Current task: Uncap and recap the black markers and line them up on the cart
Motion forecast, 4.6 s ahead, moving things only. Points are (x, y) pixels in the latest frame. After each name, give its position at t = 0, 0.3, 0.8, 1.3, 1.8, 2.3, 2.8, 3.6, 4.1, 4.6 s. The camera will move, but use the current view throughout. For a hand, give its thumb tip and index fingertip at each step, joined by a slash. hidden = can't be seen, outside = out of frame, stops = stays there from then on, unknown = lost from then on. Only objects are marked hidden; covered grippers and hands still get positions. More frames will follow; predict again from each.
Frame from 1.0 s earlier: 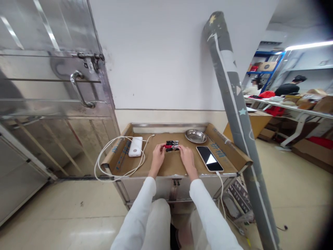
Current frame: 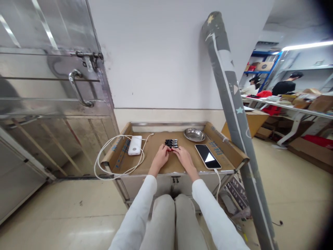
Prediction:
left hand: (167, 152)/(171, 151) (170, 153)/(172, 153) (171, 152)/(172, 153) (167, 151)/(168, 152) (164, 151)/(167, 152) (159, 149)/(160, 149) (164, 148)/(164, 151) (169, 152)/(169, 152) (168, 150)/(169, 151) (169, 149)/(170, 149)
right hand: (175, 151)/(172, 148) (175, 152)/(172, 148) (179, 151)/(176, 151) (180, 152)/(176, 153) (183, 151)/(179, 152) (184, 150)/(181, 147) (182, 150)/(179, 148) (179, 151)/(177, 149) (178, 150)/(176, 150) (177, 148)/(175, 148)

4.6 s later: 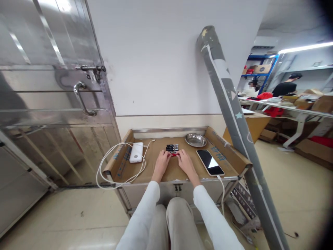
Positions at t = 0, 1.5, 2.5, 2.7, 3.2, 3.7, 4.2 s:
red marker: (174, 155) (173, 153) (169, 162) (169, 163) (171, 152) (168, 150) (157, 149)
left hand: (170, 156)/(171, 155) (171, 157)/(173, 153) (168, 158)/(173, 158) (168, 164)/(174, 163) (171, 155)/(173, 152) (168, 152)/(170, 150) (159, 152)/(161, 150)
right hand: (179, 155)/(176, 155) (179, 154)/(177, 154) (182, 154)/(180, 155) (182, 154)/(180, 154) (181, 153)/(179, 153) (177, 156)/(174, 145) (180, 156)/(175, 153)

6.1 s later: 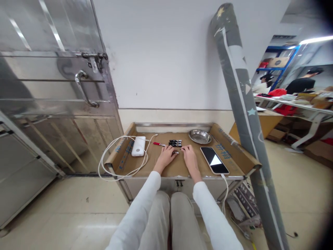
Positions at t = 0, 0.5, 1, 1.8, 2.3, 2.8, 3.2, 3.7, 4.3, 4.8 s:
black marker: (174, 151) (174, 148) (161, 146) stops
left hand: (177, 153)/(177, 151) (176, 151)/(176, 150) (163, 147)/(163, 147) (167, 158)/(173, 156) (172, 150)/(175, 152) (168, 157)/(169, 154) (168, 153)/(170, 153) (170, 152)/(171, 152) (173, 151)/(172, 150) (173, 150)/(176, 149)

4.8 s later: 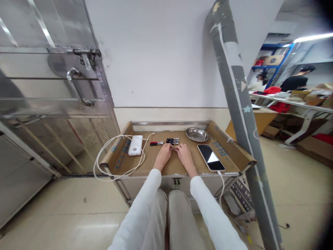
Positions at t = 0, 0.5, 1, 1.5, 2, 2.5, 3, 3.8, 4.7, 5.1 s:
black marker: (173, 144) (173, 149) (168, 145) (157, 147) stops
black marker: (173, 141) (173, 141) (173, 141) (173, 141) (173, 141) (173, 141) (173, 141) (173, 142) (174, 144) (165, 144)
left hand: (170, 149)/(173, 147) (174, 151)/(175, 151) (170, 146)/(171, 144) (159, 148)/(161, 146) (169, 148)/(173, 146) (171, 146)/(173, 147) unknown
right hand: (176, 149)/(175, 149) (182, 147)/(181, 146) (176, 150)/(174, 139) (174, 148)/(171, 143) (179, 147)/(176, 143) (178, 146)/(177, 145) (178, 146)/(177, 146) (177, 147)/(176, 147) (181, 144)/(179, 144) (176, 148)/(173, 138)

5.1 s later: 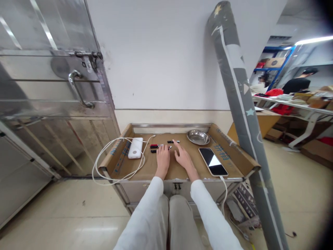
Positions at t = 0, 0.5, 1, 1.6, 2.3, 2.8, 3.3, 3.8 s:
black marker: (166, 147) (157, 153) (156, 149) stops
left hand: (169, 149)/(168, 148) (161, 153)/(161, 150) (164, 152)/(162, 148) (171, 146)/(171, 145) (173, 145)/(174, 145) (172, 146)/(174, 146) (178, 147)/(178, 146) (171, 151)/(172, 149)
right hand: (177, 151)/(174, 141) (177, 148)/(173, 143) (179, 148)/(176, 142) (179, 147)/(178, 145) (181, 145)/(179, 146) (179, 146)/(177, 146) (184, 146)/(183, 146) (181, 149)/(179, 148)

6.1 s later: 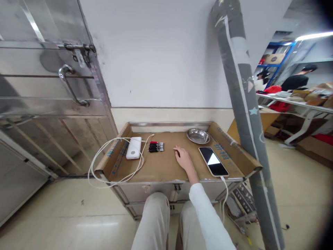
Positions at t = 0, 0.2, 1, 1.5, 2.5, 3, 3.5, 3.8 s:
black marker: (156, 151) (156, 151) (159, 151) (171, 141) (172, 143) (170, 144) (167, 143) (170, 142)
black marker cap: hidden hidden hidden hidden hidden (180, 145) (189, 146) (188, 146)
right hand: (177, 152)/(173, 149) (177, 152)/(173, 149) (164, 152)/(163, 150) (177, 143)/(177, 143) (182, 144)/(179, 143) (180, 145)/(179, 143) (186, 143)/(186, 142) (187, 144)/(185, 143)

